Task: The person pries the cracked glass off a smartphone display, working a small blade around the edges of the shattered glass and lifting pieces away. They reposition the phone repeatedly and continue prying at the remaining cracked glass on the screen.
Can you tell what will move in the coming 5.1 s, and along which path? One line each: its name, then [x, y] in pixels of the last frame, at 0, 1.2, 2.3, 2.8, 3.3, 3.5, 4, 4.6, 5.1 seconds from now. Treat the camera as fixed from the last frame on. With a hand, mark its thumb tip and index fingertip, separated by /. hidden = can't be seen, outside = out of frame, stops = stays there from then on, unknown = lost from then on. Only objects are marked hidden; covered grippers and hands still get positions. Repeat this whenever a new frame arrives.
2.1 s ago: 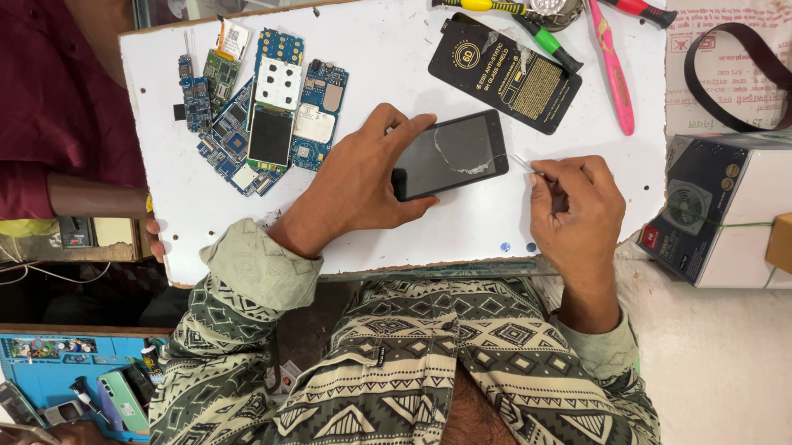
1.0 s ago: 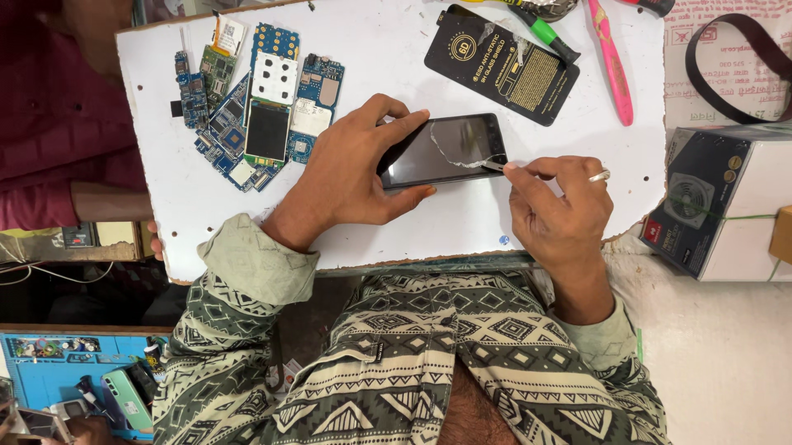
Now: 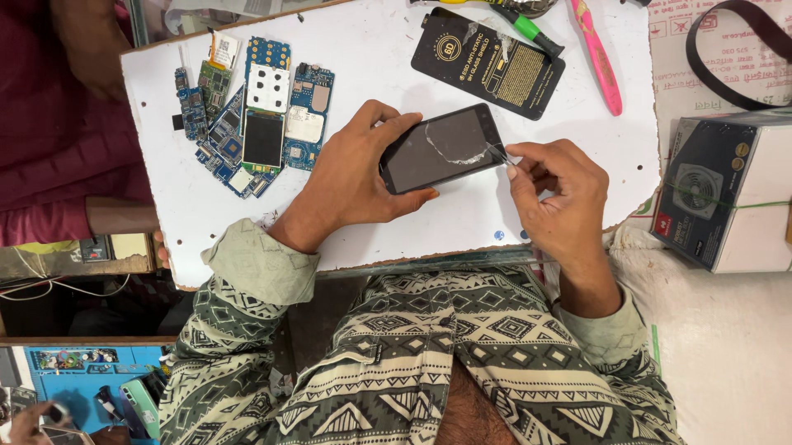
small metal blade: [504, 156] [499, 153] [522, 144] hidden hidden hidden hidden hidden [536, 133]
left hand: [430, 197]/[417, 117] [442, 195]/[419, 119] [440, 193]/[420, 113] [441, 197]/[422, 114] [445, 198]/[424, 114] [446, 199]/[425, 115] [448, 201]/[425, 115] [445, 201]/[424, 117] [440, 197]/[415, 114]
right hand: [514, 167]/[512, 145] [512, 164]/[507, 145] [530, 165]/[532, 136] [479, 169]/[480, 152] [485, 160]/[484, 152] [486, 158]/[485, 152] [483, 157]/[487, 149] [508, 147]/[511, 146] [549, 110]/[551, 106]

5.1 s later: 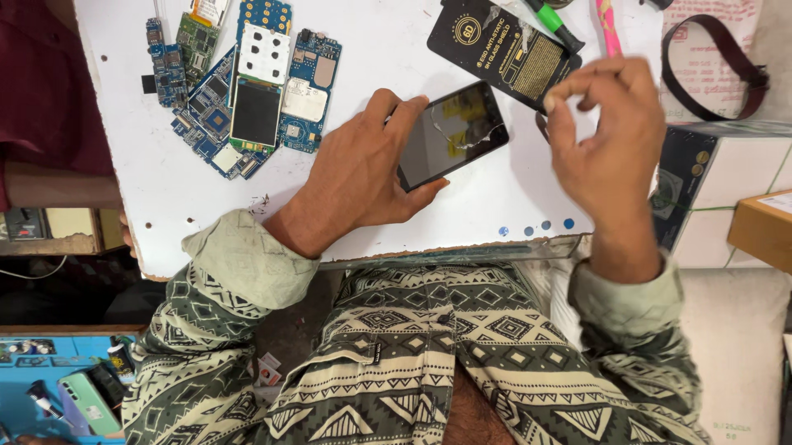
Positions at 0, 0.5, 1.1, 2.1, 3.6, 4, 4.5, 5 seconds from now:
right hand: [554, 107]/[558, 103] [539, 35]/[536, 27] [489, 141]/[496, 124] [490, 136]/[493, 131] [491, 134]/[491, 125] [481, 137]/[486, 124] [466, 148]/[472, 136] [472, 143]/[476, 130]

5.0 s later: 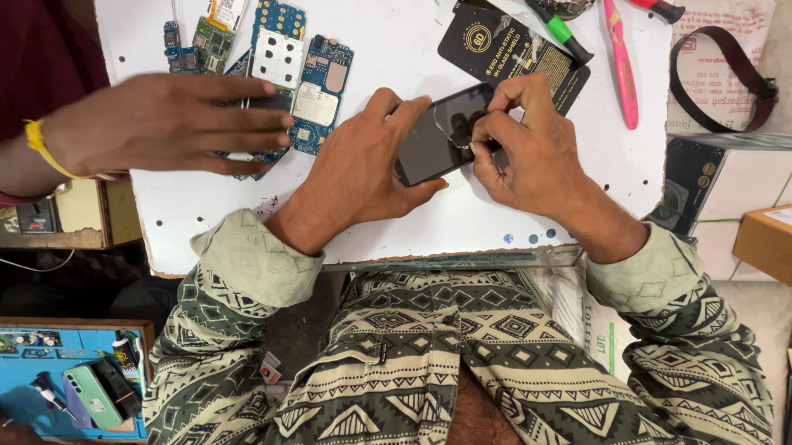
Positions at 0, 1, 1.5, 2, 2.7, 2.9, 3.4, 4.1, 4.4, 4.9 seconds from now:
black smartphone with cracked screen: [445, 133] [448, 131] [448, 132] [445, 139] [426, 143] [435, 142] [443, 139] [455, 138] [459, 110] [457, 108]
patterned cloth rag: hidden hidden hidden hidden [771, 147] [746, 194] [535, 319] [452, 122] [512, 83] [500, 95]
left hand: [436, 190]/[424, 100] [437, 184]/[431, 95] [446, 183]/[439, 88] [429, 188]/[427, 100] [411, 194]/[410, 103] [416, 191]/[416, 103] [418, 188]/[435, 94] [458, 174]/[456, 24] [464, 150]/outside [461, 149]/[466, 8]

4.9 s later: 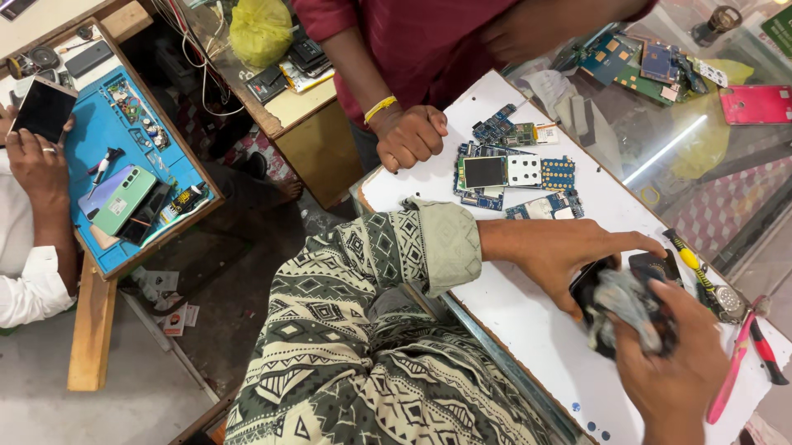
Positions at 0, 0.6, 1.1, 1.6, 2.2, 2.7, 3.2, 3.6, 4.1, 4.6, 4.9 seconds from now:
black smartphone with cracked screen: [596, 292] [593, 297] [568, 284] [572, 297] [569, 299] [564, 298] [564, 300] [561, 298] [557, 280] [564, 281] [577, 257]
small metal blade: [657, 374] [657, 374] [657, 374] [657, 374] [657, 374] [657, 374] [657, 374] [642, 376] [631, 368] [630, 366] [628, 359]
patterned cloth rag: [626, 311] [621, 338] [586, 311] [688, 347] [781, 341] hidden hidden hidden hidden hidden hidden
left hand: [570, 316]/[662, 250] [560, 313]/[646, 251] [532, 302]/[607, 252] [532, 304]/[590, 267] [520, 304]/[588, 272] [512, 303]/[581, 275] [516, 305]/[581, 272] [512, 302]/[578, 271] [511, 284]/[579, 247] [522, 288]/[584, 256] [547, 251]/[570, 224]
right hand: [621, 316]/[652, 290] [614, 346]/[631, 321] [578, 341]/[590, 303] [676, 339]/[726, 337] [791, 345]/outside unknown

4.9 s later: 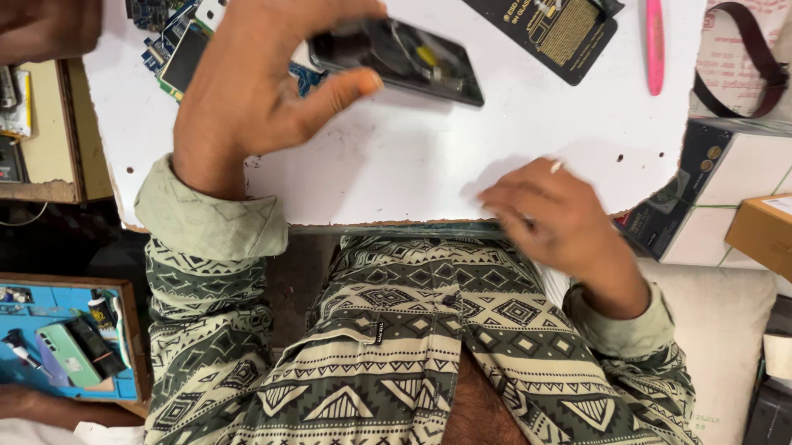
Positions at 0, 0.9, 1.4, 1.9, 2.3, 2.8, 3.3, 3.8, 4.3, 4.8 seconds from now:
black smartphone with cracked screen: [398, 62] [387, 44] [401, 69] [421, 106] [437, 134] [437, 137] [438, 135] [438, 136] [445, 135] [457, 140]
small metal blade: [548, 100] [529, 85] [548, 102] [575, 108] [548, 129] [526, 150] [509, 166] [511, 172] [520, 163] [526, 155]
left hand: [364, 89]/[356, 30] [361, 43]/outside [377, 67]/[364, 14] [398, 109]/[398, 61] [404, 171]/[418, 101] [398, 178]/[427, 99] [397, 173]/[428, 77] [397, 177]/[423, 87] [421, 182]/[425, 93] [434, 174]/[428, 99]
right hand: [502, 206]/[491, 194] [530, 115]/[527, 107] [557, 115]/[554, 102] [582, 115]/[582, 103] [563, 138]/[562, 123] [541, 159]/[536, 145] [531, 164]/[526, 161] [523, 182]/[530, 173] [525, 173]/[532, 174] [549, 161]/[546, 169]

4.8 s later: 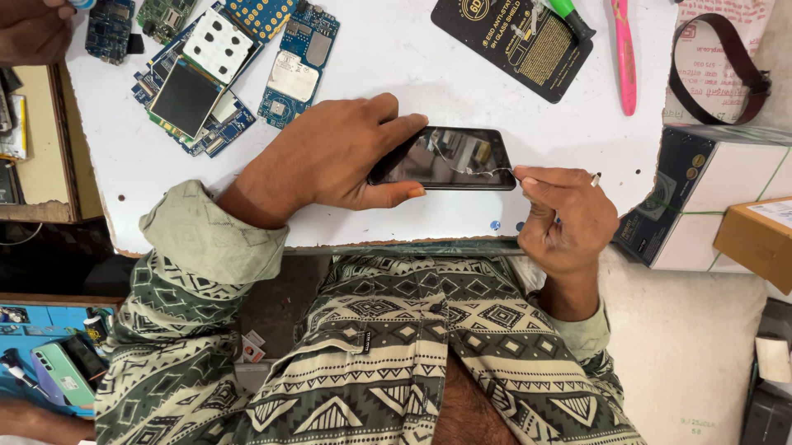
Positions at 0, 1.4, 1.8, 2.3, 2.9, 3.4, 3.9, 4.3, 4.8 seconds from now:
black smartphone with cracked screen: [442, 158] [445, 152] [466, 151] [468, 154] [453, 151] [441, 154] [451, 152] [490, 132] [495, 127]
small metal blade: [510, 172] [511, 164] [530, 155] [527, 154] [510, 160] [496, 169] [523, 158] [540, 137] [558, 116]
left hand: [420, 193]/[414, 119] [420, 176]/[414, 118] [444, 173]/[440, 114] [447, 179]/[441, 121] [430, 176]/[431, 118] [418, 184]/[416, 115] [426, 181]/[424, 119] [467, 148]/[447, 113] [471, 147]/[455, 108]
right hand: [533, 177]/[530, 185] [543, 162]/[531, 157] [566, 157]/[547, 150] [559, 158]/[543, 151] [540, 172]/[521, 159] [526, 186]/[509, 167] [555, 178]/[548, 159] [570, 116]/[568, 106] [569, 106]/[576, 109]

